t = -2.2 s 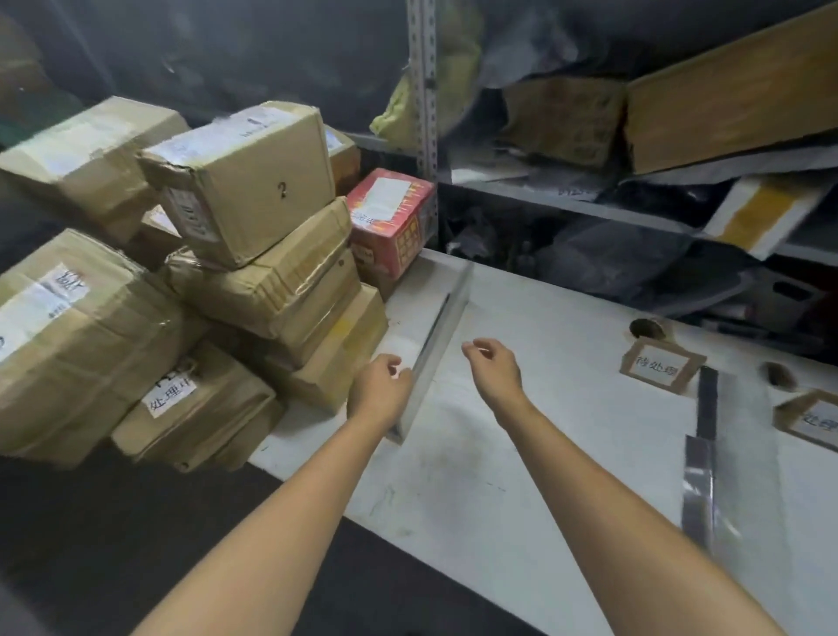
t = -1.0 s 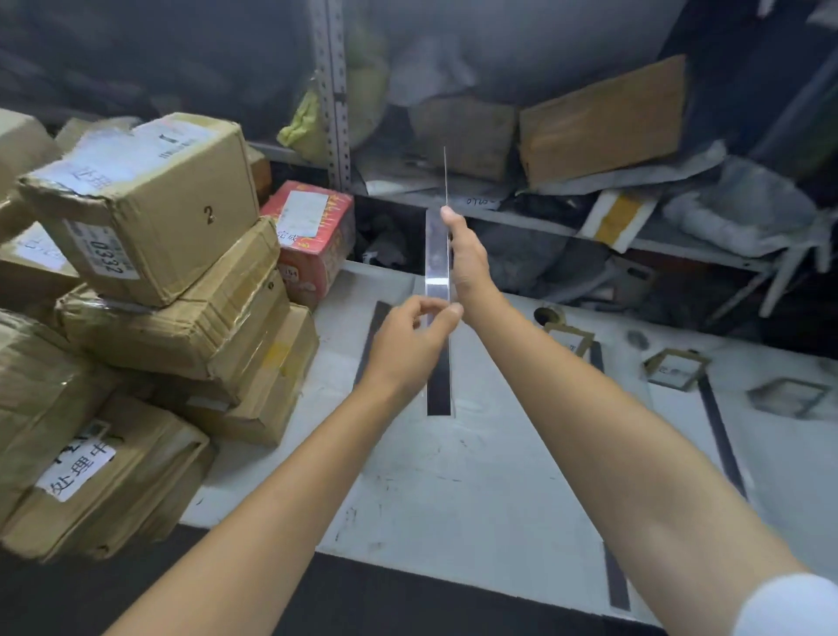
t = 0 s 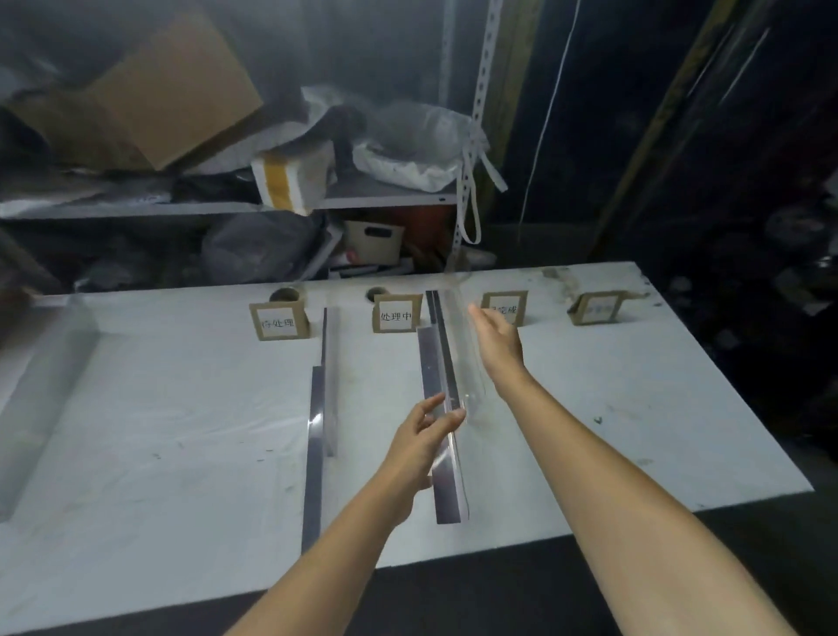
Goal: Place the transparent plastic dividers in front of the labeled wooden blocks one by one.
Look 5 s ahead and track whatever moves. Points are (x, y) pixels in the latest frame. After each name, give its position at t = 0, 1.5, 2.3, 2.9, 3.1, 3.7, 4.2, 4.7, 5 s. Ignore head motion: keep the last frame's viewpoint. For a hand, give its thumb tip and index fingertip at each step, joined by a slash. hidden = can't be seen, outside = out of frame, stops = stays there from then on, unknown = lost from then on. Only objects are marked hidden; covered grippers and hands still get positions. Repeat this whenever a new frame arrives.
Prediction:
clear plastic divider with dark strip: (445, 409) (473, 453) (472, 422) stops
clear plastic divider with dark strip: hidden hidden outside outside outside outside (100, 291) (541, 336) (586, 338)
left hand: (466, 405)/(446, 389) (503, 460)/(482, 422) (147, 420)/(152, 403) outside outside/(4, 432) outside (86, 281)/(130, 285) (601, 355)/(547, 321) (630, 343)/(592, 328)
right hand: (472, 304)/(471, 309) (471, 345)/(464, 353) (258, 329)/(272, 316) (4, 402)/(52, 397) (4, 390)/(44, 393) outside (145, 191)/(191, 204) (546, 229)/(543, 239) (589, 244)/(584, 255)

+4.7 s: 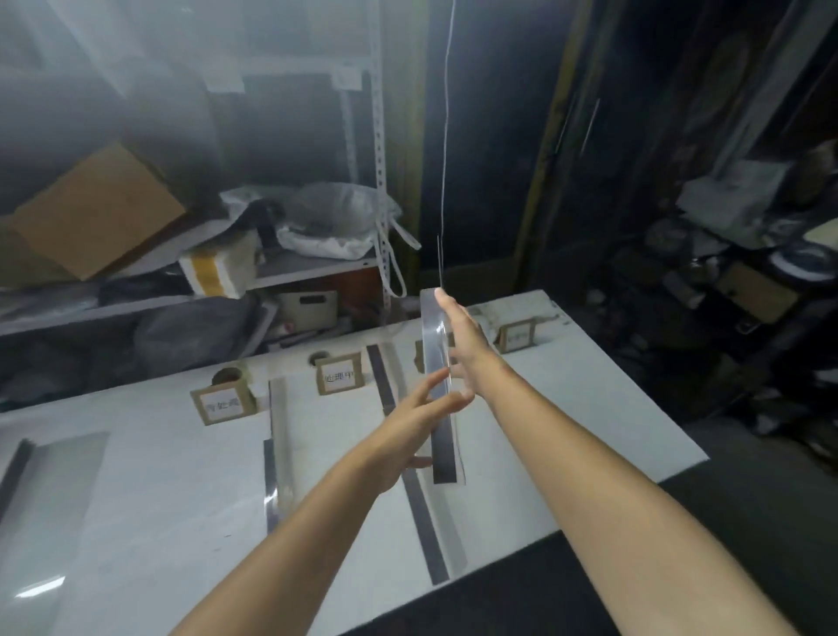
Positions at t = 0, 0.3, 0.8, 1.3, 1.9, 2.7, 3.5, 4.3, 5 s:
clear plastic divider with dark strip: (443, 380) (487, 373) (502, 360) (495, 359) (493, 360) stops
clear plastic divider with dark strip: hidden hidden hidden hidden hidden (31, 533) (31, 533) (30, 523) outside
left hand: (481, 390)/(451, 365) (516, 372)/(494, 362) (525, 360)/(511, 352) (516, 365)/(502, 355) (520, 365)/(503, 359) (419, 356)/(402, 354) outside (47, 567)/outside outside
right hand: (437, 292)/(442, 296) (481, 293)/(483, 300) (486, 303)/(487, 309) (478, 316)/(473, 320) (478, 311)/(474, 324) (443, 313)/(442, 302) (32, 555)/(68, 516) (31, 506)/(71, 485) outside

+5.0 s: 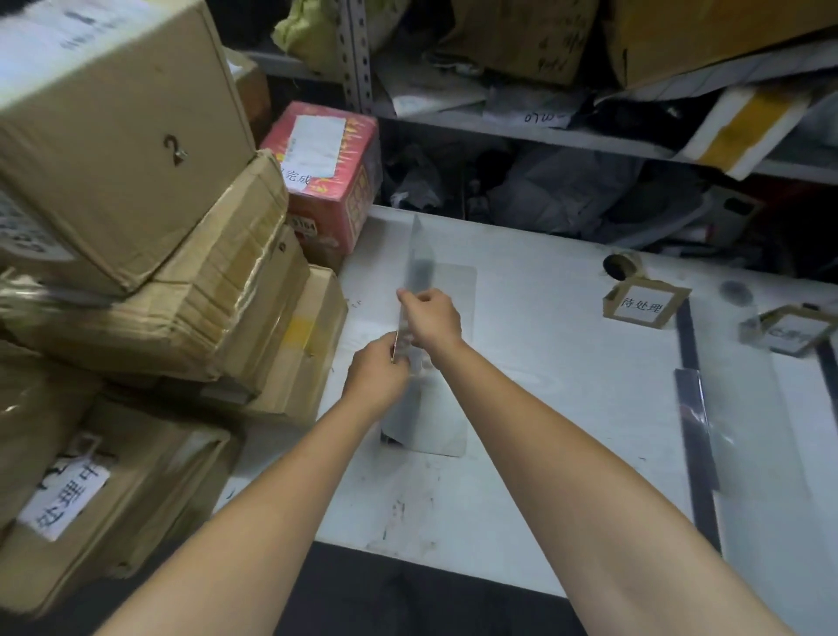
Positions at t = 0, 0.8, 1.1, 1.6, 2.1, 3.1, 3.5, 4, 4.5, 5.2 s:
clear plastic divider with dark strip: (410, 328) (776, 344) outside outside outside outside outside outside outside outside
left hand: (405, 350)/(410, 337) outside/(811, 323) outside outside outside outside outside outside outside outside/(823, 528)
right hand: (399, 288)/(405, 300) outside/(815, 216) outside outside outside outside outside outside outside outside

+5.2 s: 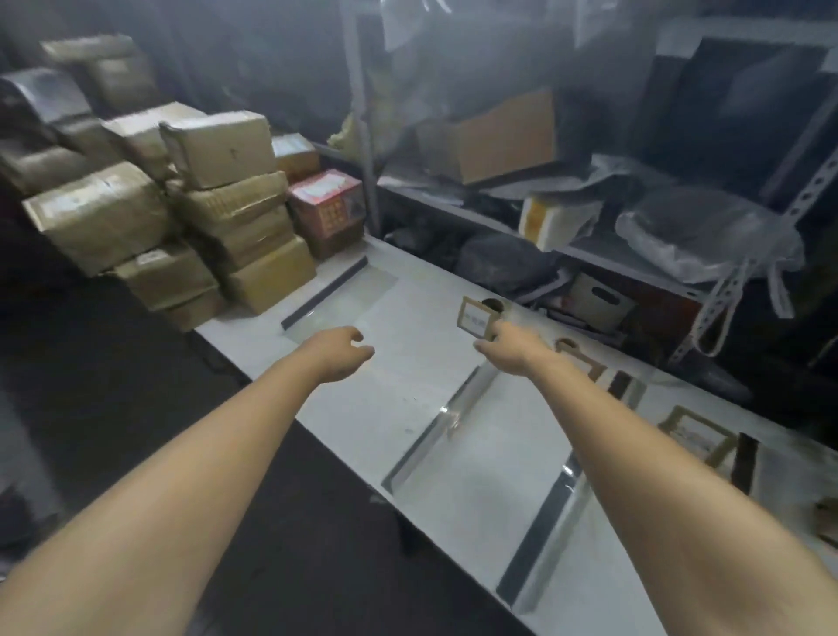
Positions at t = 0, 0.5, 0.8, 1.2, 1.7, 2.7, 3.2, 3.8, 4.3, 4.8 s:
clear plastic divider with dark strip: (338, 299) (338, 299) (338, 299) (344, 293) (329, 280) (301, 220) (386, 264) (789, 623) outside outside
left hand: (371, 345)/(359, 334) (275, 318)/(274, 307) (321, 317)/(313, 296) (346, 321)/(325, 287) (338, 300)/(334, 284) (297, 220)/(306, 223) (379, 262)/(412, 275) outside outside outside
right hand: (480, 341)/(493, 335) (323, 317)/(342, 312) (330, 305)/(346, 305) (346, 291)/(364, 296) (351, 264)/(363, 274) (311, 194)/(334, 213) (450, 216)/(466, 241) outside outside outside

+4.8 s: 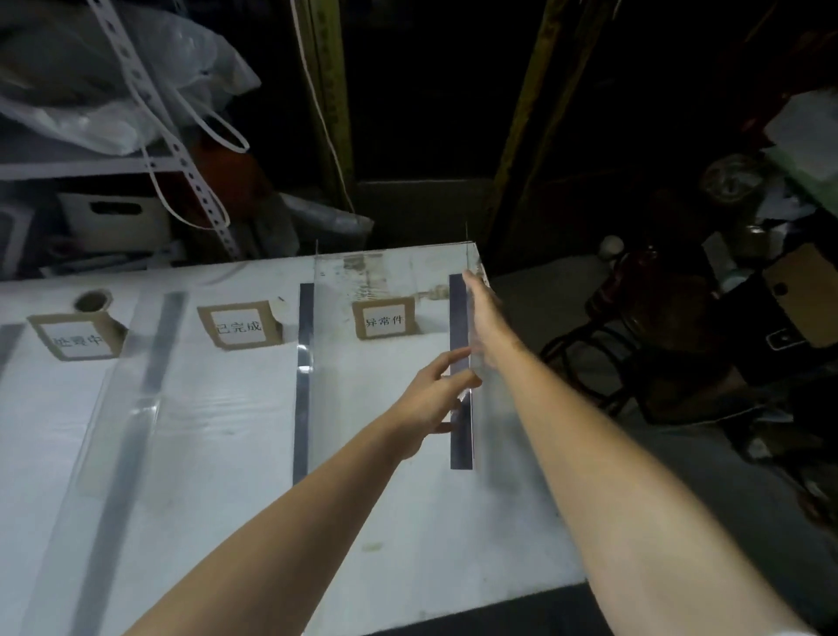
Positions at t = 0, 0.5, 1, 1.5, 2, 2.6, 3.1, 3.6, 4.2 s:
clear plastic divider with dark strip: (463, 365) (474, 346) (484, 348) (488, 349) (475, 372) stops
left hand: (478, 375)/(473, 348) (504, 363)/(485, 331) (521, 369)/(495, 335) (515, 362)/(487, 339) (209, 343)/(186, 316) outside outside outside outside
right hand: (462, 274)/(466, 283) (472, 271)/(465, 277) (479, 271)/(472, 278) (479, 270)/(479, 276) (293, 255)/(313, 234) outside outside outside outside

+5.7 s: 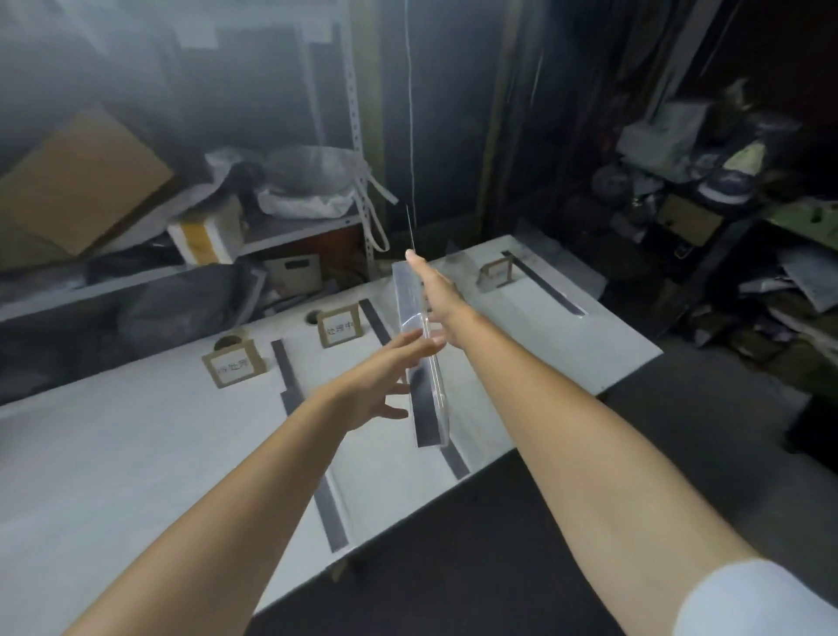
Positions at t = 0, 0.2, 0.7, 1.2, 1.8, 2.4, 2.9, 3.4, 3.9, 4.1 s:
clear plastic divider with dark strip: (422, 351) (492, 335) (556, 292) (579, 270) (593, 305) (594, 304) (599, 307) stops
left hand: (447, 339)/(424, 330) (528, 320)/(503, 317) (584, 273)/(561, 273) (608, 252)/(581, 245) (627, 295)/(602, 284) (632, 295)/(598, 281) (635, 301)/(606, 282) (636, 298)/(605, 279) stops
right hand: (408, 254)/(411, 263) (486, 245)/(483, 261) (549, 223)/(549, 237) (559, 215)/(554, 228) (569, 250)/(560, 261) (568, 250)/(557, 259) stops

